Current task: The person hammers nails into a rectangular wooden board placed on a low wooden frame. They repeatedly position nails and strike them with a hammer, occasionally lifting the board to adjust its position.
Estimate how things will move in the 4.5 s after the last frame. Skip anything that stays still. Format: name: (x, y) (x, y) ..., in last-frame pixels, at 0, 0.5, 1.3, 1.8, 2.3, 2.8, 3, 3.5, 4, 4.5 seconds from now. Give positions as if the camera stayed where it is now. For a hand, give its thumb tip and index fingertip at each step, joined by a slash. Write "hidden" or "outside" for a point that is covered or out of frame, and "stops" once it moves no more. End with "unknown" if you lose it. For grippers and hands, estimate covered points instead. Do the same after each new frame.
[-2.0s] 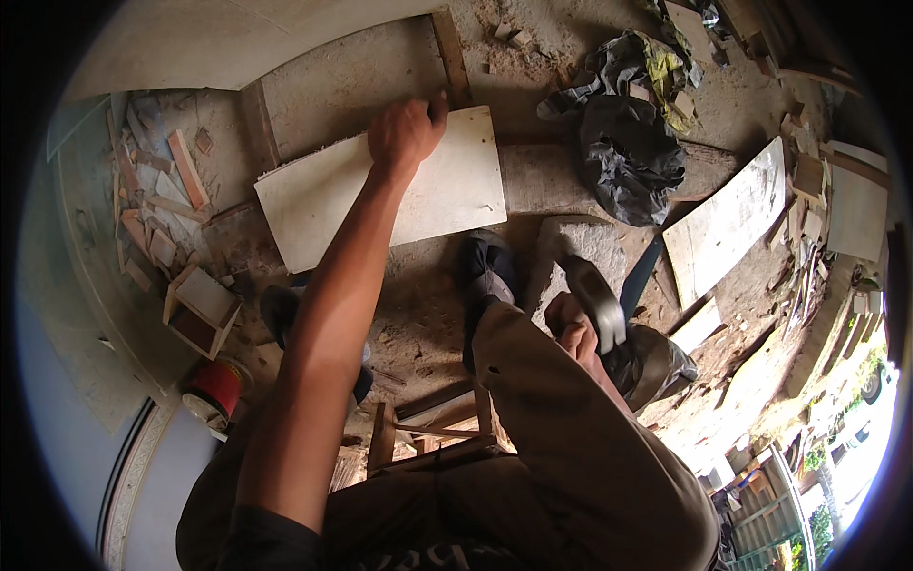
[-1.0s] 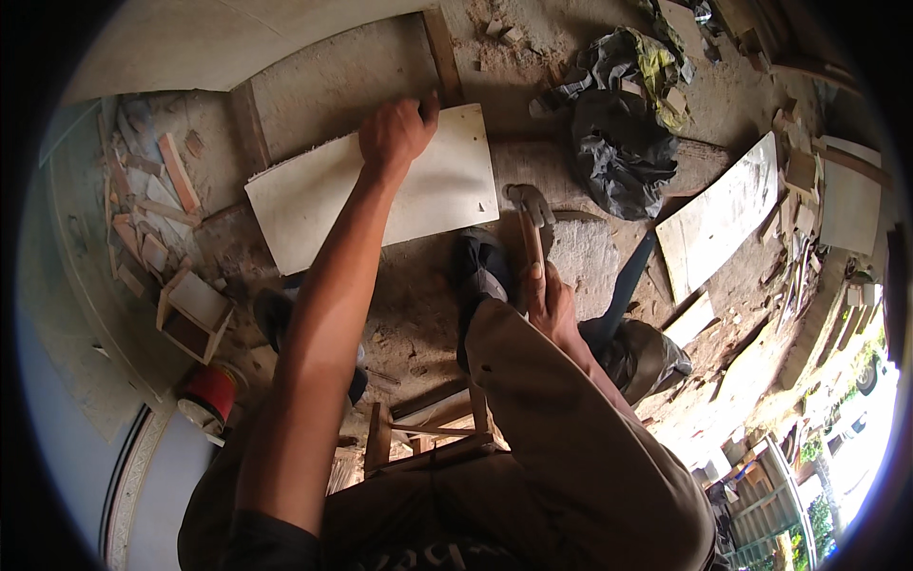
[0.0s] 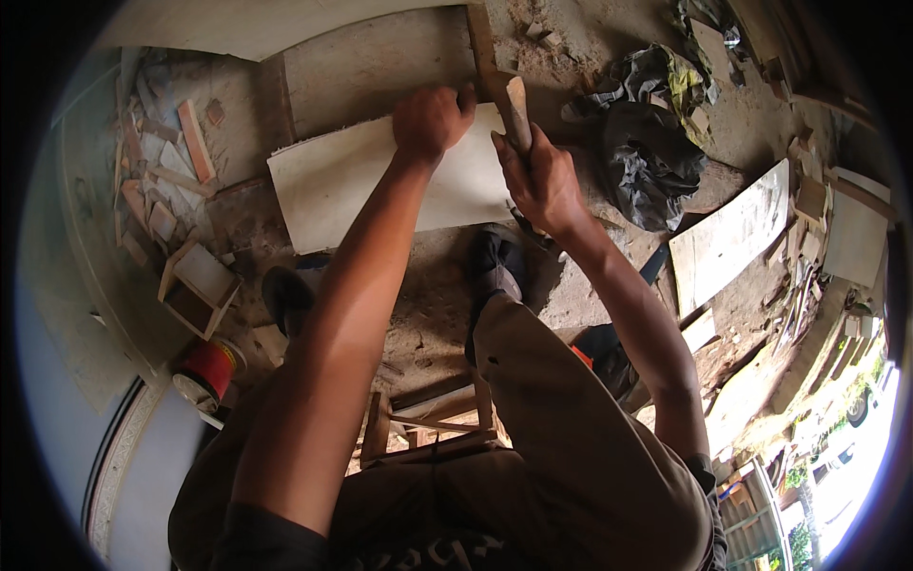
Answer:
claw hammer with wooden handle: (524, 154) (507, 160) (507, 160) (542, 175) (508, 156) (583, 178) (589, 181) (617, 209) (620, 225) (657, 246)
left hand: (472, 91)/(449, 109) (479, 96)/(460, 116) (467, 105)/(455, 116) (471, 92)/(457, 112) (473, 95)/(458, 117) (466, 96)/(454, 99) (490, 142)/(492, 126) (532, 233)/(539, 229) (538, 254)/(537, 255) (639, 184)/(652, 175)
right hand: (498, 144)/(515, 146) (479, 121)/(498, 133) (463, 89)/(480, 122) (544, 114)/(543, 150) (469, 75)/(489, 103) (576, 90)/(571, 126) (618, 100)/(594, 134) (678, 152)/(633, 154) (632, 154)/(613, 189) (664, 185)/(654, 192)

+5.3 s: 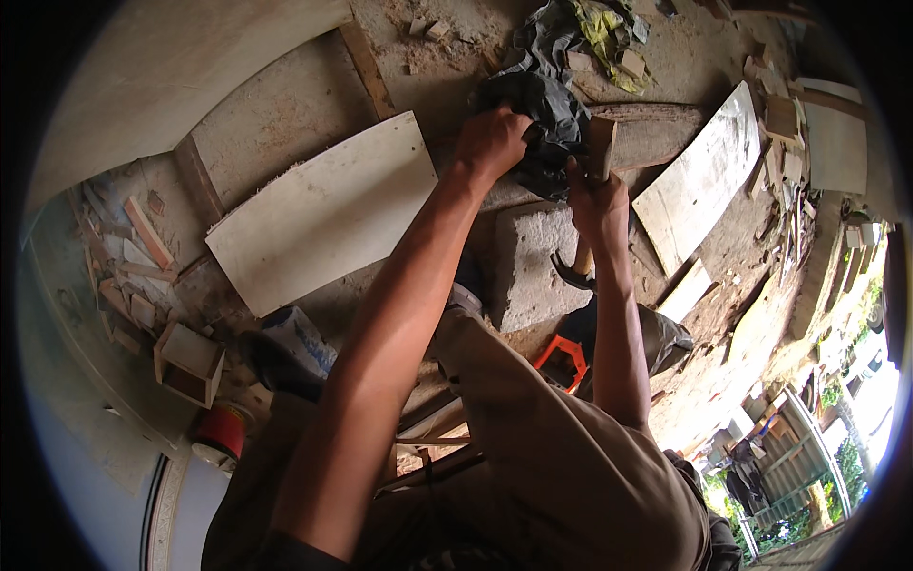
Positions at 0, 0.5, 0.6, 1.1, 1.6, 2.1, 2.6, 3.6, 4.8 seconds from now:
claw hammer with wooden handle: (591, 221) (599, 227) (592, 231) (558, 229) (550, 232) (503, 224) (481, 230) (494, 261) (486, 256)
left hand: (519, 134)/(524, 124) (512, 133)/(508, 124) (488, 148)/(482, 139) (425, 221)/(417, 215) (437, 215)/(435, 210) (435, 218)/(433, 211) (427, 216)/(424, 210) (427, 215)/(426, 209) (411, 216)/(413, 202)
right hand: (571, 162)/(578, 175) (604, 161)/(574, 195) (599, 170)/(567, 207) (553, 169)/(530, 203) (519, 211)/(521, 200) (539, 259)/(506, 236) (504, 300)/(513, 266) (507, 292)/(518, 284) (499, 290)/(511, 291)

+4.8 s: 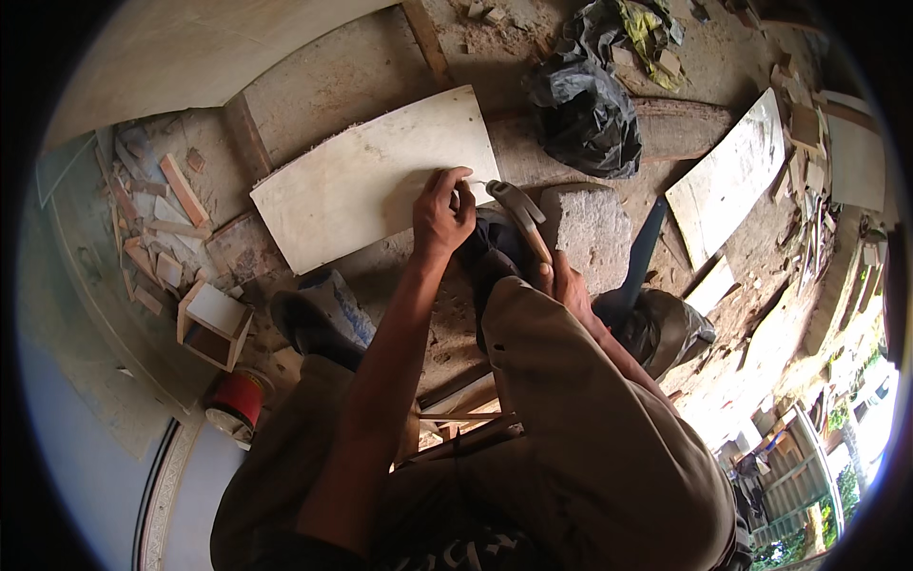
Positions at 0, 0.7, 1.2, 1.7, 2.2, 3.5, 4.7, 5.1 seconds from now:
claw hammer with wooden handle: (531, 231) (552, 228) (524, 223) (556, 263) (529, 233) (511, 183) (435, 138) (459, 140)
wooden frame with plywood boards: (377, 177) (377, 177) (377, 177) (377, 177) (377, 177) (338, 199) (208, 250) (215, 209)
left hand: (464, 185)/(468, 171) (467, 184)/(470, 175) (462, 183)/(464, 175) (460, 185)/(460, 178) (452, 183)/(451, 175) (392, 92)/(358, 136) (133, 207)/(179, 195) (139, 189)/(201, 167)
right hand: (542, 264)/(552, 268) (551, 265)/(556, 251) (532, 265)/(544, 260) (533, 270)/(546, 261) (532, 265)/(544, 261) (511, 237)/(521, 243) (467, 214)/(485, 222) (477, 231)/(489, 235)

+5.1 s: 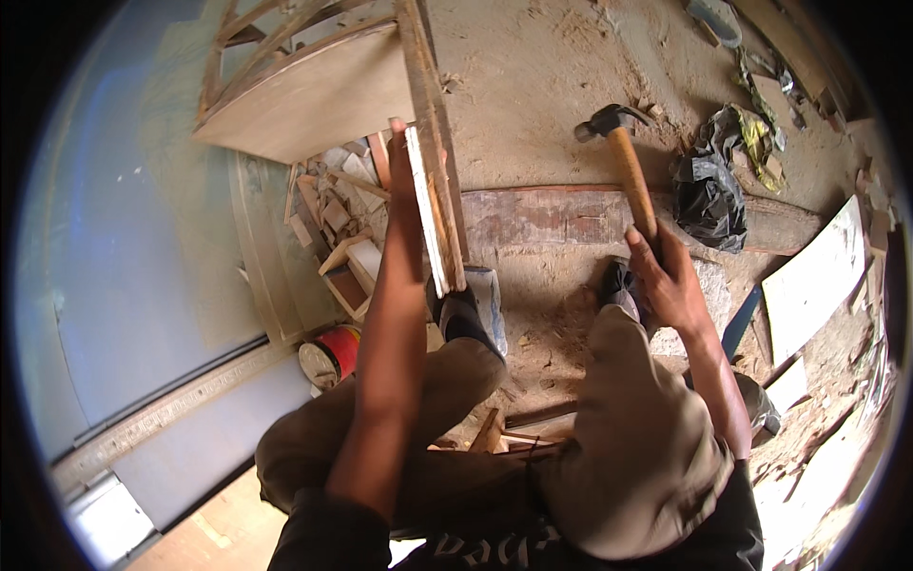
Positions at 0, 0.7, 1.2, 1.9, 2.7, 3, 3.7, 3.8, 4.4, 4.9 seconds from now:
claw hammer with wooden handle: (632, 178) hidden (452, 342) (442, 301) (439, 309) (446, 301) (464, 295) (455, 293) (465, 298) (467, 310)
wooden frame with plywood boards: (421, 178) (395, 121) (347, 127) (350, 146) (348, 145) (339, 147) (341, 146) (341, 146) (343, 146) (348, 141)
left hand: (387, 124)/(436, 138) (349, 154)/(389, 134) (387, 156)/(381, 152) (370, 165)/(385, 157) (354, 171)/(386, 157) (350, 175)/(383, 160) unknown
right hand: (634, 235)/(636, 248) (809, 483)/(813, 420) (460, 386)/(452, 377) (448, 363)/(466, 356) (450, 358)/(468, 354) (448, 356)/(466, 355) (470, 352)/(485, 348) (459, 358)/(476, 352) (472, 356)/(489, 355) (462, 368)/(482, 363)

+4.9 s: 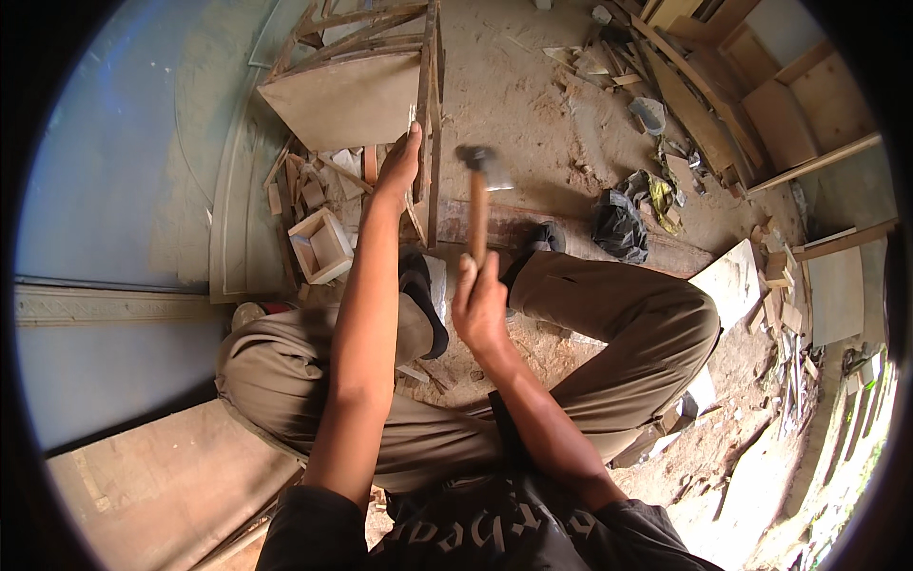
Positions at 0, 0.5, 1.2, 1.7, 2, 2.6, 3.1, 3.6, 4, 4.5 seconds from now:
claw hammer with wooden handle: (478, 214) (454, 245) (450, 227) (466, 215) (462, 223) (449, 230) (488, 228) (473, 241) (540, 205) (551, 198)
left hand: (412, 122)/(416, 132) (413, 119)/(414, 131) (411, 123)/(411, 133) (408, 122)/(413, 134) (411, 124)/(412, 138) (401, 122)/(398, 128) (409, 123)/(403, 135) (405, 126)/(399, 134) (420, 150)/(397, 141) (424, 166)/(415, 144)
right hand: (464, 259)/(471, 269) (456, 273)/(466, 282) (452, 265)/(463, 274) (460, 264)/(468, 271) (458, 267)/(469, 273) (449, 270)/(455, 281) (466, 256)/(445, 275) (475, 254)/(453, 277) (542, 231)/(553, 235) (541, 225)/(547, 230)

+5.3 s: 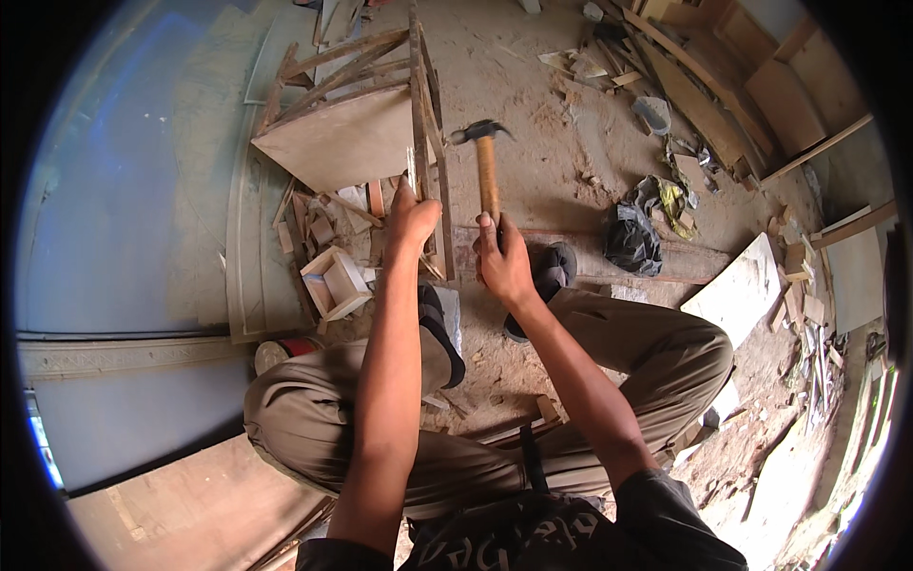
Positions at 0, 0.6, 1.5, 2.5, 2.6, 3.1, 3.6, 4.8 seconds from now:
claw hammer with wooden handle: (488, 183) (475, 195) (520, 208) (483, 270) (474, 282) (516, 280) (539, 236) (577, 185)
wooden frame with plywood boards: (388, 150) (390, 149) (389, 152) (388, 152) (386, 154) (397, 157) (396, 163) (486, 191)
left hand: (431, 201)/(421, 173) (433, 203)/(424, 176) (399, 160)/(406, 169) (393, 159)/(398, 172) (390, 160)/(395, 174) (395, 190)/(420, 189) (417, 201)/(430, 196) (447, 266)/(435, 266)
right hand: (481, 220)/(481, 235) (474, 215)/(465, 234) (506, 229)/(497, 247) (490, 304)/(477, 324) (485, 310)/(476, 333) (503, 297)/(504, 314) (498, 251)/(514, 267) (557, 212)/(565, 216)

